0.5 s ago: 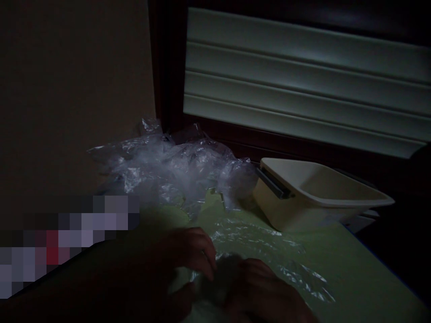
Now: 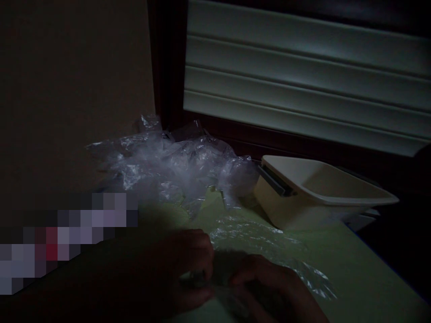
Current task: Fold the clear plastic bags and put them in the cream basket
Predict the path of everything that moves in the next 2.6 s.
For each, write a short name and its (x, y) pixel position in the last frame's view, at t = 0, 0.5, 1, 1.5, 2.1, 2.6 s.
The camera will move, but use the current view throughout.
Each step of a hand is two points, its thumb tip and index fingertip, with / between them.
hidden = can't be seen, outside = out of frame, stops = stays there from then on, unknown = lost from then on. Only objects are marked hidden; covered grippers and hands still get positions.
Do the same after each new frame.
clear plastic bag: (242, 256) (241, 254) (236, 258) (233, 263) (234, 267) (236, 271)
left hand: (211, 287)/(205, 286) (210, 285)/(208, 289) (218, 291)/(206, 296) (213, 295)/(202, 316) (220, 287)/(211, 308) (218, 294)/(210, 311)
right hand: (236, 291)/(227, 292) (234, 296)/(228, 292) (236, 266)/(232, 261) (234, 260)/(237, 262) (234, 258)/(245, 256) (243, 250)/(254, 255)

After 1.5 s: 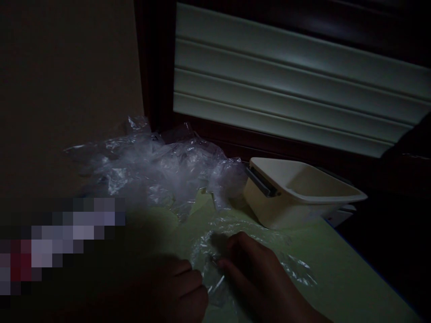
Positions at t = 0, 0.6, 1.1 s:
clear plastic bag: (222, 265) (223, 269) (225, 273)
left hand: (202, 300)/(191, 321) (209, 290)/(200, 313) (207, 297)/(199, 316)
right hand: (223, 262)/(226, 263) (224, 260)/(235, 257) (232, 252)/(243, 255)

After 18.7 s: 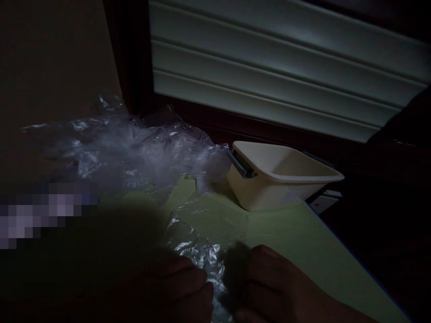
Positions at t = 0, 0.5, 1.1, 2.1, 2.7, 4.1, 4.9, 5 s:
clear plastic bag: (207, 260) (206, 268) (210, 275) (214, 279) (212, 275) (220, 278) stops
left hand: (206, 300)/(202, 315) (188, 247)/(177, 258) (189, 257)/(175, 260) (177, 219)/(184, 219) (174, 221)/(194, 227) (177, 218)/(183, 227) (160, 227)/(180, 233) (162, 228)/(186, 234)
right hand: (236, 316)/(242, 313) (238, 293)/(229, 294) (241, 270)/(229, 275) (236, 221)/(226, 212) (234, 229)/(233, 201) (252, 226)/(246, 232) (247, 237)/(232, 230) (238, 232)/(225, 227)

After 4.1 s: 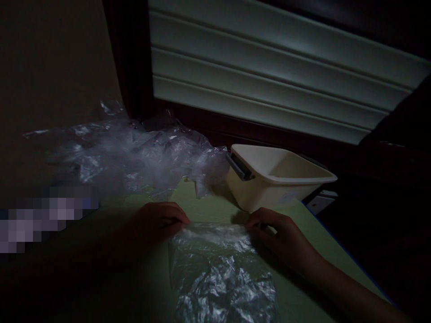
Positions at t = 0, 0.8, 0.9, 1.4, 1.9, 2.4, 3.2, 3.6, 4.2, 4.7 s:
clear plastic bag: (221, 278) (218, 278) (219, 279) (217, 272) (216, 275) (215, 267) (215, 261) (218, 261) (218, 268) (207, 264)
left hand: (179, 221)/(184, 229) (161, 229)/(181, 235) (164, 230)/(187, 235) (174, 233)/(180, 246) (169, 228)/(177, 244) (180, 227)/(186, 211) (182, 227)/(180, 226) (180, 225)/(183, 232) (176, 232)/(184, 249) (178, 234)/(187, 241)
right hand: (251, 227)/(246, 233) (246, 237)/(231, 230) (238, 233)/(225, 228) (230, 239)/(219, 243) (231, 230)/(220, 224) (239, 231)/(239, 235) (243, 234)/(240, 234) (248, 229)/(244, 231) (254, 232)/(239, 218) outside/(205, 272)

